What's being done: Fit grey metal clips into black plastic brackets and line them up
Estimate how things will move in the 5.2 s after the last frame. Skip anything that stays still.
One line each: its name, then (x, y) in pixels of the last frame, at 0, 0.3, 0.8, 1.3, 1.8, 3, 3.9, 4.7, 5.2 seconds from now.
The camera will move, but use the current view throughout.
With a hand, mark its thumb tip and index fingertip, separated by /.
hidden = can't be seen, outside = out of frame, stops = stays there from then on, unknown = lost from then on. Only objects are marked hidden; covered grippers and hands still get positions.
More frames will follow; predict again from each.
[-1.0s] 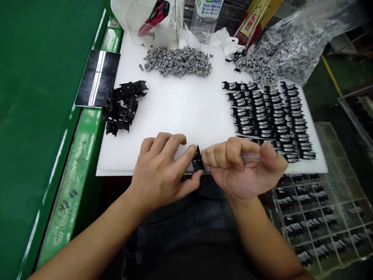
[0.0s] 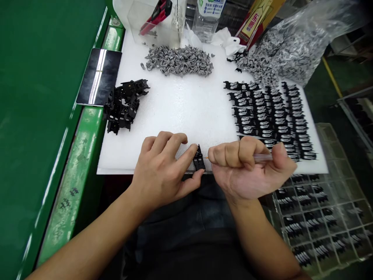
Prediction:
clear syringe with orange tip: (248, 158) (247, 161) (243, 149) (241, 151) (243, 153) (244, 154) (240, 157) (243, 160) (243, 160)
right hand: (289, 138)/(255, 170) (284, 141)/(249, 173) (288, 122)/(248, 160) (281, 125)/(246, 163) (276, 128)/(247, 163) (278, 132)/(248, 166) (276, 136)/(245, 171) (286, 141)/(249, 173) (286, 142)/(249, 174)

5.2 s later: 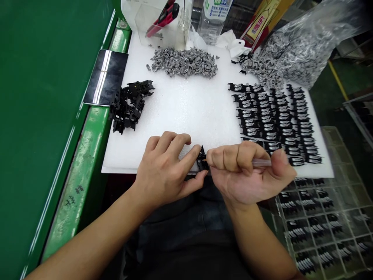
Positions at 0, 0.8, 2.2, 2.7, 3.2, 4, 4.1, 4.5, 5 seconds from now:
clear syringe with orange tip: (249, 162) (304, 135) (169, 103) stops
small grey metal clip: hidden hidden (200, 114) (198, 115) (201, 148) (202, 161) (202, 160) (200, 161) (202, 158)
left hand: (205, 173)/(199, 148) (202, 172)/(198, 148) (200, 172)/(195, 150) (200, 173)/(195, 150) (200, 172)/(196, 149) (201, 172)/(197, 149) (200, 172)/(197, 149) (201, 172)/(197, 149) (198, 167)/(196, 148)

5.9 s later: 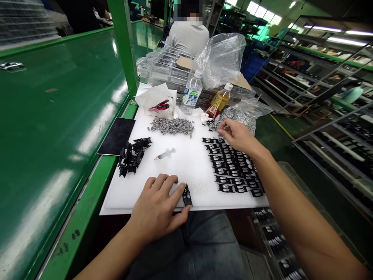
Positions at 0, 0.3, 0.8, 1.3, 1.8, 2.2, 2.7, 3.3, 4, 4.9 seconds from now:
small grey metal clip: (219, 131) (191, 163) (187, 171) (185, 196) (184, 196) (186, 197) stops
left hand: (187, 204)/(184, 186) (188, 206)/(185, 187) (188, 208)/(185, 188) (189, 208)/(184, 188) (188, 207)/(185, 188) (176, 200)/(185, 185) (182, 200)/(183, 196) (182, 199)/(185, 197) stops
right hand: (219, 133)/(218, 134) (198, 164)/(193, 166) (190, 169)/(190, 171) (190, 197)/(186, 201) (191, 196)/(188, 197) (197, 196)/(187, 184) (198, 198)/(183, 192) (198, 199)/(187, 191) (200, 199)/(190, 196) (200, 196)/(187, 191)

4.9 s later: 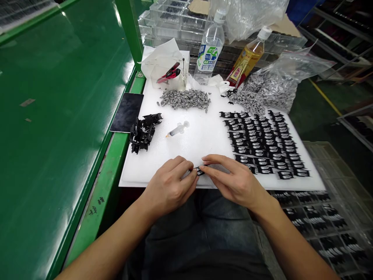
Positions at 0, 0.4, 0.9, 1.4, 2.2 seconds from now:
black plastic bracket: (199, 171) (199, 171) (200, 168) (205, 167) (221, 114)
left hand: (196, 178)/(199, 176) (196, 178)/(200, 176) (192, 173)/(197, 171) (193, 177)/(199, 164) (192, 178)/(197, 170)
right hand: (214, 174)/(200, 169) (213, 174)/(201, 170) (212, 172)/(206, 166) (218, 169)/(214, 164) (215, 114)/(213, 112)

